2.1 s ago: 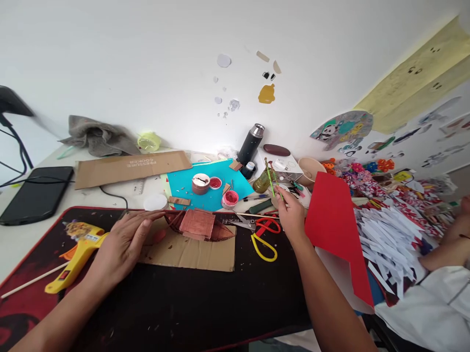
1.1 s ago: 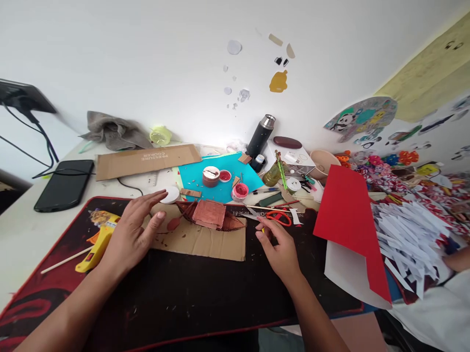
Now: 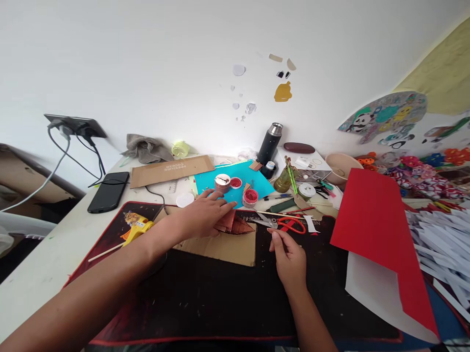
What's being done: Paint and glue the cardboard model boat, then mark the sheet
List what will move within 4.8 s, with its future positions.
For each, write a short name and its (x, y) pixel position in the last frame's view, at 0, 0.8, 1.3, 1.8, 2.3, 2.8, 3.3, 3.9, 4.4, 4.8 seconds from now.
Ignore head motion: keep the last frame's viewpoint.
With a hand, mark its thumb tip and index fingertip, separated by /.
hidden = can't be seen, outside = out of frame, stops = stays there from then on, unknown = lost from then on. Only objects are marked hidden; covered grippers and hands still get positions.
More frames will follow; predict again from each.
red-brown cardboard model boat: (228, 223) (207, 184) (175, 165) (176, 166) (172, 166) stops
left hand: (218, 229)/(236, 205) (201, 195)/(215, 168) (176, 172)/(179, 151) (177, 175)/(182, 152) (173, 158)/(170, 139) (202, 253)/(208, 249) (211, 255)/(210, 253) (191, 252)/(200, 247) (126, 233)/(116, 230) (137, 245)/(129, 246)
right hand: (274, 231)/(266, 230) (272, 232)/(265, 231) (271, 231)/(265, 232) (270, 230)/(264, 232) (269, 230)/(264, 233) (269, 230)/(264, 233) (267, 234)/(263, 234) (252, 240)/(250, 240) (250, 243)/(249, 244) (233, 247)/(231, 249)

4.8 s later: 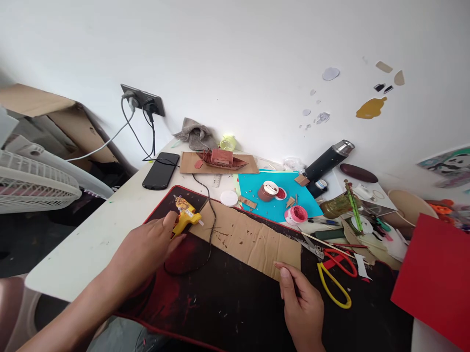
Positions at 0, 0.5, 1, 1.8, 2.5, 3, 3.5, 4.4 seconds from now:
black smartphone: (161, 170) (161, 170) (165, 167) (156, 177) (157, 182) stops
left hand: (182, 232)/(173, 230) (180, 226)/(166, 228) (173, 174)/(157, 166) (165, 181)/(147, 171) (166, 184)/(149, 177) (132, 186)/(133, 201) (127, 171)/(136, 165) (155, 197)/(130, 175)

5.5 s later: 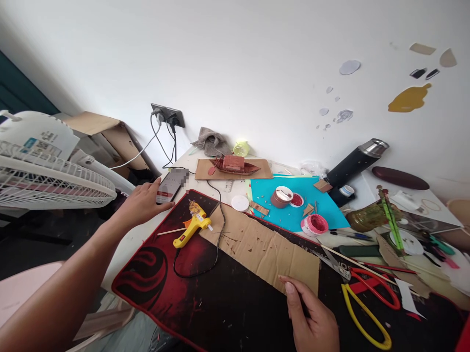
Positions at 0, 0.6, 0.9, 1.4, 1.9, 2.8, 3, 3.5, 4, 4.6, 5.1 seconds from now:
yellow hot glue gun: (193, 227) (193, 227) (194, 225) (190, 219) (192, 212) (197, 210) (197, 210) (197, 210) (197, 210) (197, 210) hidden
white round lid: (239, 202) (239, 202) (239, 202) (239, 202) (239, 202) (239, 202) (239, 202) (239, 202) (239, 202) (238, 200) (283, 175)
left hand: (174, 200)/(158, 180) (190, 230)/(177, 228) (194, 236)/(177, 238) (185, 229)/(176, 229) (184, 219)/(179, 218) (213, 248)/(216, 227) (211, 239)/(213, 225) (211, 245)/(212, 232) (198, 233)/(206, 223) (238, 206)/(243, 196) (287, 183)/(287, 170)
right hand: (286, 286)/(276, 280) (289, 283)/(276, 279) (288, 283)/(275, 279) (287, 281)/(275, 280) (288, 281)/(275, 279) (324, 294)/(309, 287) (329, 293)/(321, 285) (322, 291)/(317, 278) (319, 293)/(313, 283) (311, 293)/(299, 288) (315, 292)/(299, 286)

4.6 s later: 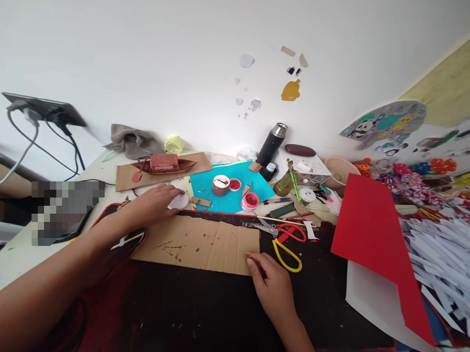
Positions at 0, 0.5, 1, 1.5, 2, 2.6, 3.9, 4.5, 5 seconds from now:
white round lid: (178, 200) (221, 165) (224, 169) stops
brown paint pot with white top: (220, 185) (220, 185) (220, 185) (219, 184) (234, 165) (241, 164) stops
pink-red paint jar: (250, 201) (250, 201) (250, 201) (250, 201) (250, 201) (250, 201) (254, 172) stops
left hand: (178, 207)/(184, 195) (225, 171)/(224, 159) (220, 196)/(224, 162) (219, 192)/(225, 168) (240, 173)/(239, 148) (245, 168)/(242, 141) (252, 178)/(262, 156) (257, 177)/(263, 153) (208, 261)/(219, 252)

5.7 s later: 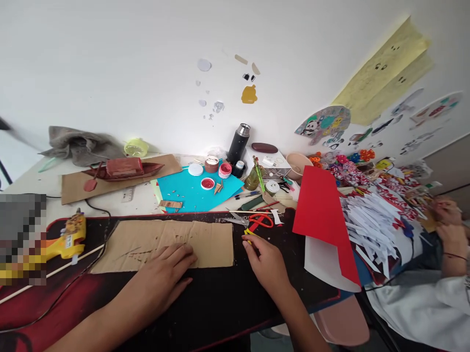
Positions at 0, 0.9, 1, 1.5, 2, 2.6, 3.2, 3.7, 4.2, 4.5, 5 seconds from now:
paint-stained cardboard sheet: (170, 245) (183, 260) (188, 257) stops
small cardboard scrap: (171, 204) (171, 204) (171, 204) (177, 204) (168, 188) (160, 187) (172, 180) (203, 203) (170, 205) (147, 195) (168, 178)
left hand: (188, 273)/(199, 262) (193, 298)/(194, 240) (189, 278)/(190, 233) (180, 207)/(177, 202) (173, 187)/(167, 188) (169, 191)/(164, 186) (183, 185)/(178, 180) (205, 205)/(202, 206) (169, 205)/(163, 207) (151, 195)/(147, 199) (173, 185)/(168, 177)
right hand: (247, 241)/(240, 238) (249, 235)/(245, 229) (250, 233)/(245, 229) (251, 235)/(247, 233) stops

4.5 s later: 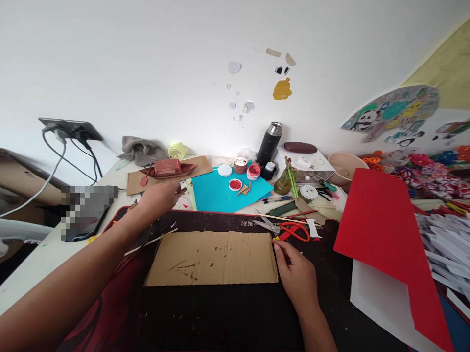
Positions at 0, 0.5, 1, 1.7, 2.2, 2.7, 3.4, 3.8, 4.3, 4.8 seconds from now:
small cardboard scrap: (181, 192) (199, 178) (190, 186) (180, 192) stops
long wooden stick: (133, 251) (133, 251) (133, 251) (152, 238) (130, 243) (190, 239) (271, 234) (291, 214) (280, 218) (280, 218)
left hand: (185, 192)/(181, 195) (204, 184)/(200, 177) (190, 191)/(187, 183) (162, 238)/(160, 234) (157, 225)/(151, 227) unknown
right hand: (276, 245)/(269, 242) (277, 245)/(271, 242) (277, 245)/(272, 242) (276, 245)/(271, 242) (277, 245)/(270, 242) (274, 245)/(267, 243) (300, 226)/(295, 239) (329, 210)/(327, 226) (345, 230)/(332, 229) (376, 256)/(348, 257)

